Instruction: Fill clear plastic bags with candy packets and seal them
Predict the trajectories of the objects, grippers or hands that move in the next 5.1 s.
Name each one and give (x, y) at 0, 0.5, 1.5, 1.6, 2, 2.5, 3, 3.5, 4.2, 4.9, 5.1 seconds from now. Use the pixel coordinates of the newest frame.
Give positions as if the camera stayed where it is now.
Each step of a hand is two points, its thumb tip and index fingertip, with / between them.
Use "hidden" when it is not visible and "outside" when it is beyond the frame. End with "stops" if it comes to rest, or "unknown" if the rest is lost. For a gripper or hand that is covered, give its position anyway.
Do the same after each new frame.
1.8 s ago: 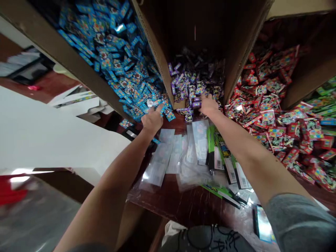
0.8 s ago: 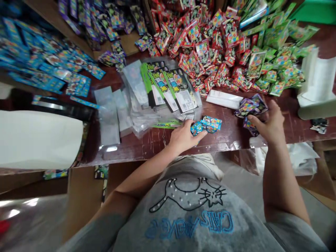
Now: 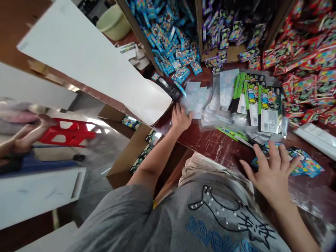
clear bag with green and black card: hidden (202, 133) (251, 158) (249, 157) (244, 158) (239, 159) (239, 159) (239, 159) (239, 159) (231, 153) (230, 158)
blue candy packet: hidden hidden hidden hidden hidden (266, 161) (262, 163) (254, 170) (262, 174) (256, 164) (249, 171)
purple candy packet: hidden hidden hidden hidden hidden hidden (325, 201) (308, 190) (278, 184) (265, 176) (256, 179)
left hand: (193, 113)/(183, 106) (193, 139)/(198, 131) (238, 154)/(234, 146) (234, 152)/(228, 141) (229, 152)/(224, 136) (210, 155)/(202, 130) (253, 165)/(275, 151) (247, 175)/(261, 159) (255, 179)/(276, 165) (216, 162)/(230, 143) (216, 165)/(230, 147)
right hand: (242, 162)/(258, 146) (211, 148)/(211, 131) (257, 158)/(246, 155) (254, 158)/(245, 152) (244, 157)/(242, 158) (295, 183)/(322, 171) (334, 200)/outside (297, 183)/(310, 180) (261, 186)/(281, 167) (249, 174)/(266, 159) (239, 179)/(250, 157)

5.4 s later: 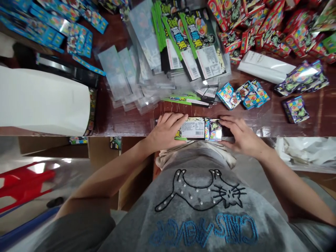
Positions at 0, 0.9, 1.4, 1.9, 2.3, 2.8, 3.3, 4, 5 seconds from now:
clear bag with green and black card: (185, 128) (189, 116) (185, 121) (185, 121) (185, 121) (185, 121) (185, 121) (192, 124) (216, 134)
red candy packet: hidden hidden outside (230, 126) (227, 124) (225, 124) (225, 126) (214, 126) hidden
green candy packet: hidden hidden hidden (330, 36) (237, 123) (242, 130) (235, 128) (220, 127) hidden
left hand: (185, 141)/(189, 116) (194, 128)/(196, 105) (243, 26)/(247, 10) (233, 116)/(237, 113) (224, 133)/(233, 111) (223, 134)/(234, 106) (219, 140)/(235, 98) (197, 139)/(201, 115) (211, 123)/(208, 104)
right hand: (217, 142)/(216, 118) (268, 59)/(289, 31) outside (286, 63)/(328, 20) (247, 118)/(256, 117) (242, 136)/(231, 120) (225, 140)/(225, 112) (213, 143)/(214, 111) (227, 122)/(223, 112)

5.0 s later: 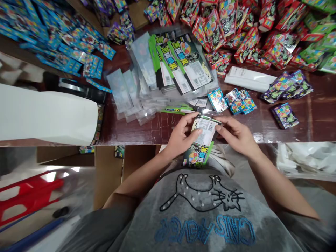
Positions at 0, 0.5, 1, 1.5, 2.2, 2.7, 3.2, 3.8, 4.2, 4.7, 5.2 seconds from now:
clear bag with green and black card: (201, 142) (202, 145) (207, 144) (211, 140) (214, 134) (219, 143) (217, 150) (229, 153) (230, 154) (228, 155) (228, 158)
white paper strip: (250, 79) (250, 79) (250, 79) (250, 79) (241, 81) (236, 122) (232, 129) outside hidden hidden hidden
left hand: (201, 131)/(198, 114) (196, 127)/(195, 126) (205, 123)/(205, 125) (211, 127)/(209, 126) (212, 123)/(210, 120) (218, 130)/(224, 125) (216, 133)/(221, 130) (219, 129)/(219, 129) (220, 133)/(223, 133) (220, 136)/(221, 133) (215, 137)/(204, 126)
right hand: (217, 129)/(213, 121) (215, 130)/(215, 127) (217, 124)/(218, 126) (228, 119)/(224, 113) (238, 74)/(237, 82) (236, 110)/(234, 113) (232, 129)/(231, 130) outside unknown

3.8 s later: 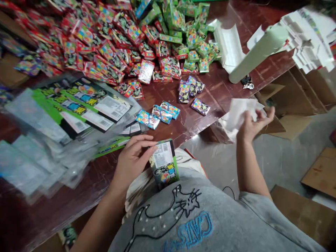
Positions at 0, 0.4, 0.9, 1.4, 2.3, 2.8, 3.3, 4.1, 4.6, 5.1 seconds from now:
clear bag with green and black card: (164, 163) (167, 164) (169, 164) (163, 168) (147, 170) (148, 178) (148, 179) (143, 183) (139, 186) outside
clear bag with green and black card: hidden hidden hidden hidden hidden hidden hidden (93, 103) (93, 103) (83, 103)
left hand: (154, 146)/(156, 145) (156, 148)/(160, 146) (160, 150)/(160, 146) (152, 155)/(139, 151) (131, 171)/(120, 158) (125, 166)/(126, 163) (128, 166)/(129, 166) (129, 172)/(130, 172) (106, 188)/(123, 168) outside

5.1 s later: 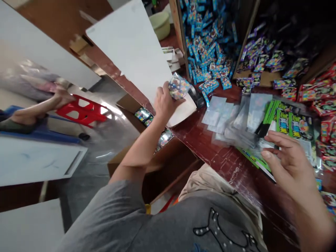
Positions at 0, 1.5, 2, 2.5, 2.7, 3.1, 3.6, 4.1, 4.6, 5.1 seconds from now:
handful of blue candy packets: outside outside outside outside outside outside outside (328, 205) outside outside
clear bag with green and black card: (178, 87) (164, 99) stops
clear bag with green and black card: (299, 133) (298, 149) (252, 186) (267, 188) (264, 186) (271, 196) (252, 182) (238, 162) stops
blue candy packet: hidden hidden hidden hidden hidden hidden hidden hidden outside (332, 246)
left hand: (185, 100)/(171, 85) (285, 165)/(288, 148) (274, 188)/(273, 183) (294, 200)/(281, 189) (292, 200)/(278, 183) (292, 203)/(276, 185) (254, 189)/(245, 181) (235, 188)/(226, 176) (291, 205)/outside (316, 248)/outside
right hand: (261, 154)/(267, 135) (269, 189)/(271, 165) (285, 181)/(285, 172) (308, 201)/(315, 194) (318, 217)/(330, 205) (294, 206)/(286, 199) (265, 206)/(261, 193) (318, 212)/(334, 182) (322, 237)/outside outside

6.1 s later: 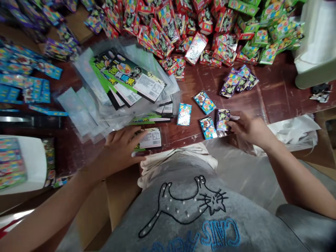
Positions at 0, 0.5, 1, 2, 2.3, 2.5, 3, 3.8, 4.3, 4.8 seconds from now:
clear bag with green and black card: (139, 139) (174, 143) (173, 145) (159, 141) (159, 141) (159, 141) (159, 141) (159, 141) (159, 141) (164, 143)
blue candy packet: (208, 128) (205, 127) (198, 141) hidden hidden hidden hidden hidden hidden hidden
purple candy packet: (223, 120) (217, 127) (207, 141) (187, 135) (187, 135) (187, 135) (187, 135) (187, 135) (188, 134) (189, 133)
red candy packet: hidden hidden hidden (173, 62) (176, 66) (181, 74) (207, 130) (213, 126) (212, 127) (195, 131)
green candy packet: hidden hidden hidden hidden (256, 50) (254, 46) (260, 51) (228, 123) (223, 127) (207, 131)
left hand: (146, 150)/(150, 130) (180, 154)/(181, 134) (181, 152)/(178, 132) (175, 115)/(176, 104) (167, 58)/(172, 62) (190, 94)/(195, 89) (209, 135)/(209, 115) (217, 116)/(221, 114) (212, 136)/(216, 107) (179, 150)/(175, 128)
right hand: (230, 123)/(232, 114) (211, 140)/(203, 118) (200, 150)/(191, 132) (256, 41)/(270, 27) (251, 48)/(262, 34) (252, 37)/(266, 36) (254, 43)/(260, 49) (226, 136)/(230, 104) (214, 140)/(215, 108) (199, 142)/(194, 122)

